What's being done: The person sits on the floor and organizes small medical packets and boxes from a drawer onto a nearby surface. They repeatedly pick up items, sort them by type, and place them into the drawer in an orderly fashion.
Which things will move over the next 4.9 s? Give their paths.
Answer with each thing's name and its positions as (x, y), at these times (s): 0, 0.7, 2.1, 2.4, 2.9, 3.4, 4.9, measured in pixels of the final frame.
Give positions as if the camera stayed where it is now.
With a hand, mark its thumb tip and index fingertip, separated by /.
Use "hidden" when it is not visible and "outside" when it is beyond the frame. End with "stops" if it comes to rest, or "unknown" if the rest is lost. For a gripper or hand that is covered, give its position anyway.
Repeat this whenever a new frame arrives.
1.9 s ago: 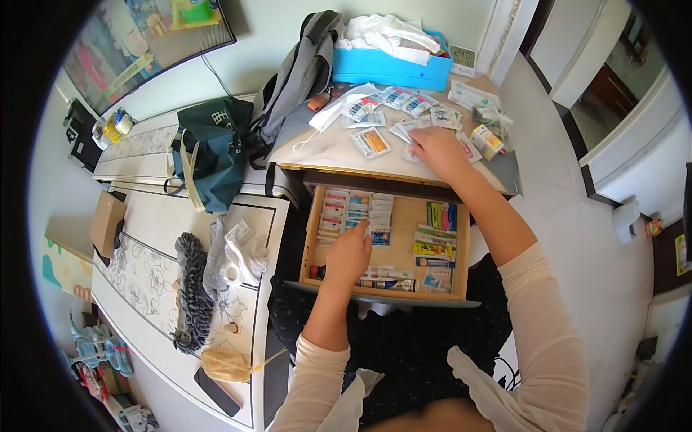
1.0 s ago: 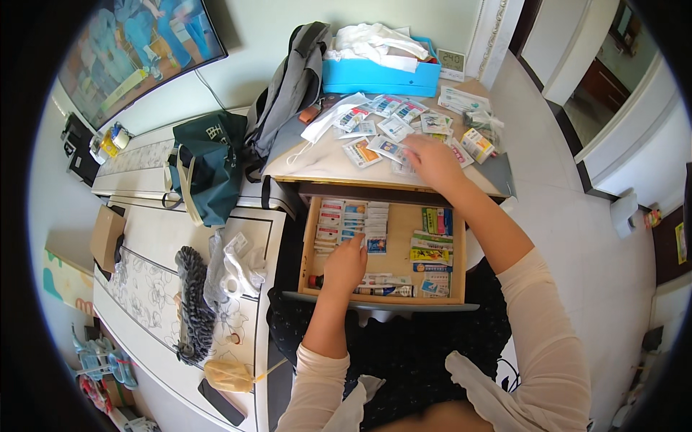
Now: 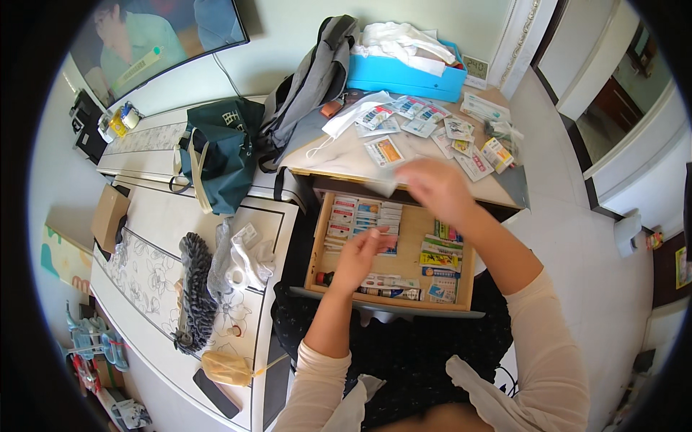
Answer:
white sachet with blue picture: (383, 184) (329, 228) (346, 232) (347, 231) stops
white sachet with yellow label: (462, 146) (462, 146) (462, 146) (462, 146) (441, 149) (423, 153) (441, 147)
left hand: (375, 231)/(386, 227) (324, 221)/(333, 211) (350, 227)/(352, 216) (350, 225)/(351, 214) (351, 226)/(354, 216) (352, 226)/(354, 216) (361, 228)/(358, 216)
right hand: (410, 186)/(404, 177) (380, 162)/(382, 153) (436, 150)/(449, 130) (410, 155)/(427, 135) (405, 176)/(418, 150) (424, 166)/(441, 154) (416, 186)/(421, 161)

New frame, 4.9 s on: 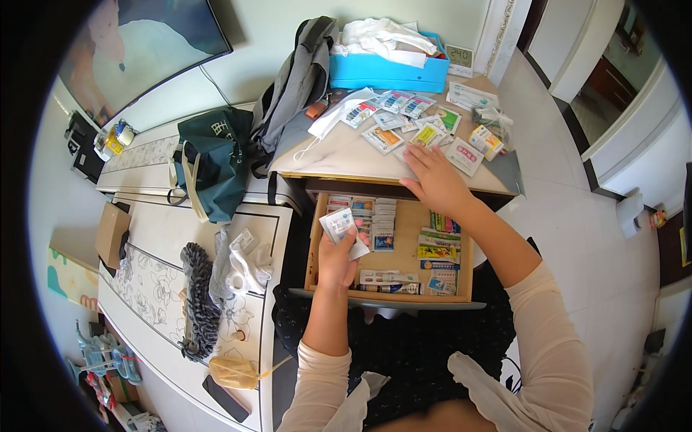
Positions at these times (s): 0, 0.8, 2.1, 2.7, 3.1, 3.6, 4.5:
white sachet with blue picture: (344, 233) (333, 235) stops
bunch of red, white and blue sachets: (388, 104) (358, 128) (363, 129) (363, 129) (363, 129) (363, 129) (355, 129)
left hand: (352, 226)/(349, 215) (320, 224)/(337, 220) stops
right hand: (404, 180)/(407, 155) (365, 133)/(372, 124) (356, 109)/(353, 101) (414, 116)/(410, 102) (429, 87)/(428, 84) (414, 110)/(407, 100) (367, 140)/(363, 128)

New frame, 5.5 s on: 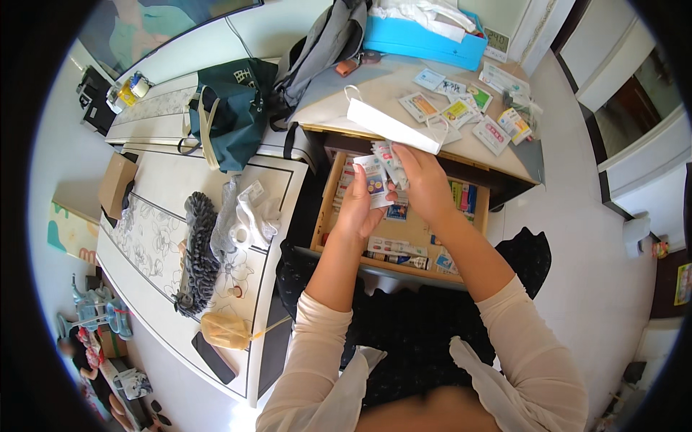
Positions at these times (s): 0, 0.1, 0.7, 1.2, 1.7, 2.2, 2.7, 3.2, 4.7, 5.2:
white face mask: (393, 127) (391, 122) (386, 101) (382, 83) (375, 81) stops
white sachet with blue picture: (374, 181) (373, 178) (383, 185) (373, 198) (383, 224) hidden hidden hidden (280, 207) (282, 204)
bunch of red, white and blue sachets: (390, 163) (387, 165) (363, 159) (346, 171) (368, 184) (383, 215) (406, 230) (415, 236) (350, 220) (346, 221)
left hand: (355, 162)/(385, 159) (358, 156)/(383, 153) (367, 164)/(373, 158) (358, 182)/(357, 170) (382, 207)/(378, 188) (387, 218)/(385, 199) (403, 226)/(401, 215) (405, 227)/(410, 227) (283, 193)/(283, 183) (287, 193)/(289, 182)
right hand: (409, 171)/(401, 146) (404, 171)/(397, 148) (406, 149)/(406, 95) (387, 68)/(389, 65) (379, 195)/(386, 186) (444, 194)/(440, 185) (412, 233)/(415, 222) (423, 233)/(411, 230) (362, 220)/(359, 211) (355, 225)/(355, 220)

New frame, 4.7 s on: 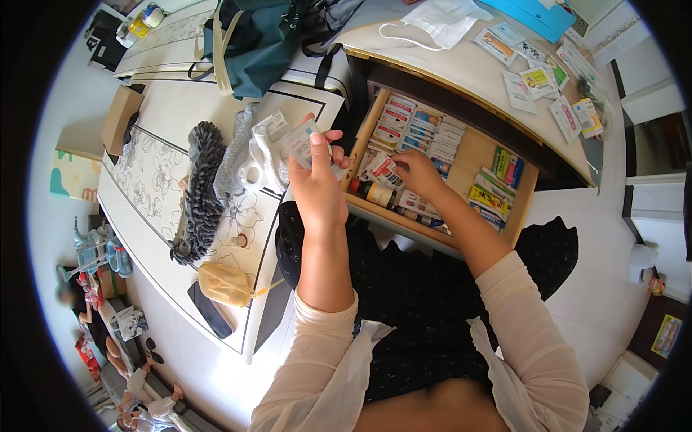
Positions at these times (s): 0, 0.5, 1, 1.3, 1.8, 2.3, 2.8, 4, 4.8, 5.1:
white sachet with blue picture: (306, 149) (309, 145) (314, 144) (317, 143) (320, 141) (324, 145) (354, 152) (442, 184) (418, 184) (412, 185)
bunch of red, white and blue sachets: (382, 170) (378, 170) (379, 169) (372, 171) (373, 168) (377, 169) (383, 173) (399, 174) stops
left hand: (313, 131)/(313, 118) (318, 131)/(320, 117) (323, 130)/(323, 116) (325, 130)/(325, 116) (328, 129)/(328, 115) (329, 130)/(330, 115) (336, 130)/(356, 116) (444, 176)/(456, 172) (348, 150)/(346, 137) (350, 150)/(351, 139)
right hand: (395, 171)/(392, 161) (387, 176)/(386, 170) (395, 171)/(395, 163) (382, 170)/(380, 166) (383, 163)/(383, 157) (389, 175)/(395, 167) (391, 167)/(395, 171) (449, 203)/(440, 201) (432, 183)/(431, 178) (426, 186)/(427, 177)

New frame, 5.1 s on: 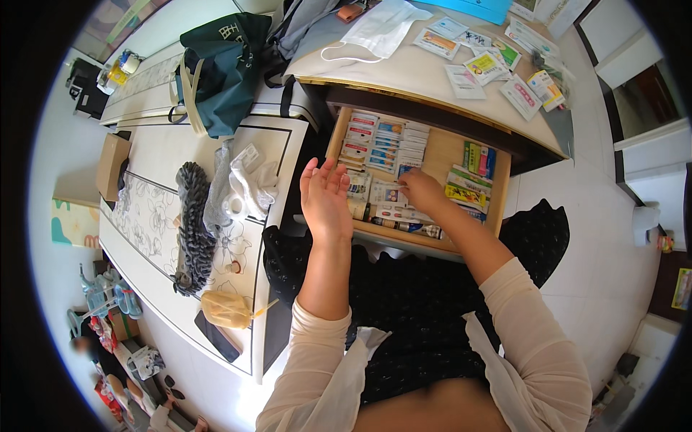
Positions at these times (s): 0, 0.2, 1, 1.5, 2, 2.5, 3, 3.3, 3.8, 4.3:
white sachet with yellow label: (484, 67) (484, 67) (484, 67) (484, 67) (484, 67) (484, 65) (447, 68) stops
white sachet with faint pink stripe: (465, 82) (465, 82) (465, 82) (465, 82) (440, 108) (381, 170) (374, 173) (375, 173) (370, 173) (378, 167)
left hand: (315, 170)/(316, 160) (317, 170)/(318, 160) (324, 167)/(325, 158) (326, 168)/(327, 157) (389, 171)/(378, 144) (365, 155)/(387, 145) (347, 153)/(380, 145) (348, 153)/(381, 144) (341, 156)/(376, 145) (345, 149)/(382, 132)
right hand: (402, 192)/(402, 183) (399, 200)/(400, 186) (396, 197)/(396, 181) (464, 116)/(465, 99) (455, 128)/(456, 117) (455, 107)/(480, 79) (481, 125)/(508, 101) (498, 116)/(514, 93) (477, 51)/(480, 51) (456, 28)/(460, 16)

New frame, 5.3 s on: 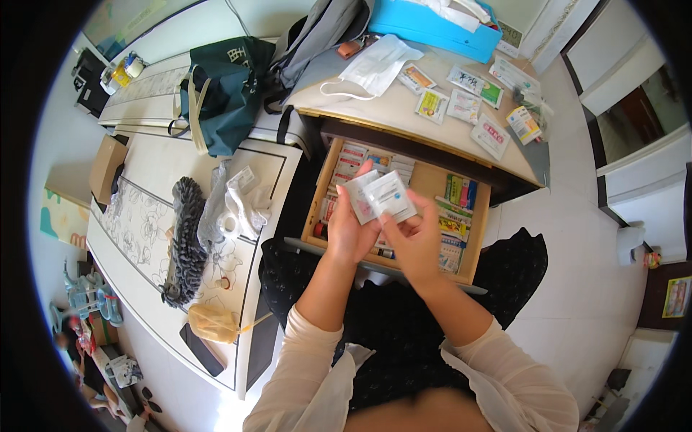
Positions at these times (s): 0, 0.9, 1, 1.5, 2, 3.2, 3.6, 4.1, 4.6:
white sachet with faint pink stripe: (362, 195) hidden hidden hidden hidden hidden hidden (380, 203) (374, 208)
pale blue and white sachet: (390, 198) (360, 200) (359, 201) (360, 200) (361, 200) (362, 203) (363, 202) (381, 201) (376, 206)
white sachet with black characters: (466, 79) (466, 79) (466, 79) (466, 79) (458, 77) (458, 103) (463, 100) (428, 191) (423, 213)
white sachet with small red print: (464, 106) (464, 106) (464, 106) (464, 106) (464, 106) (464, 106) (457, 108) (414, 204) (406, 201)
left hand: (340, 182)/(368, 162) (331, 180)/(362, 168) (331, 180)/(362, 168) (333, 179)/(364, 168) (334, 179)/(364, 169) (334, 183)/(367, 172) (335, 181)/(370, 171) (393, 204)/(397, 191) (394, 209)/(393, 202)
right hand: (385, 216)/(404, 194) (447, 131)/(465, 102) (452, 130)/(468, 102) (428, 143)/(432, 121) (465, 87)/(467, 82) (470, 96)/(478, 89) (462, 107)/(473, 100) (430, 195)/(427, 190) (429, 213)/(436, 208)

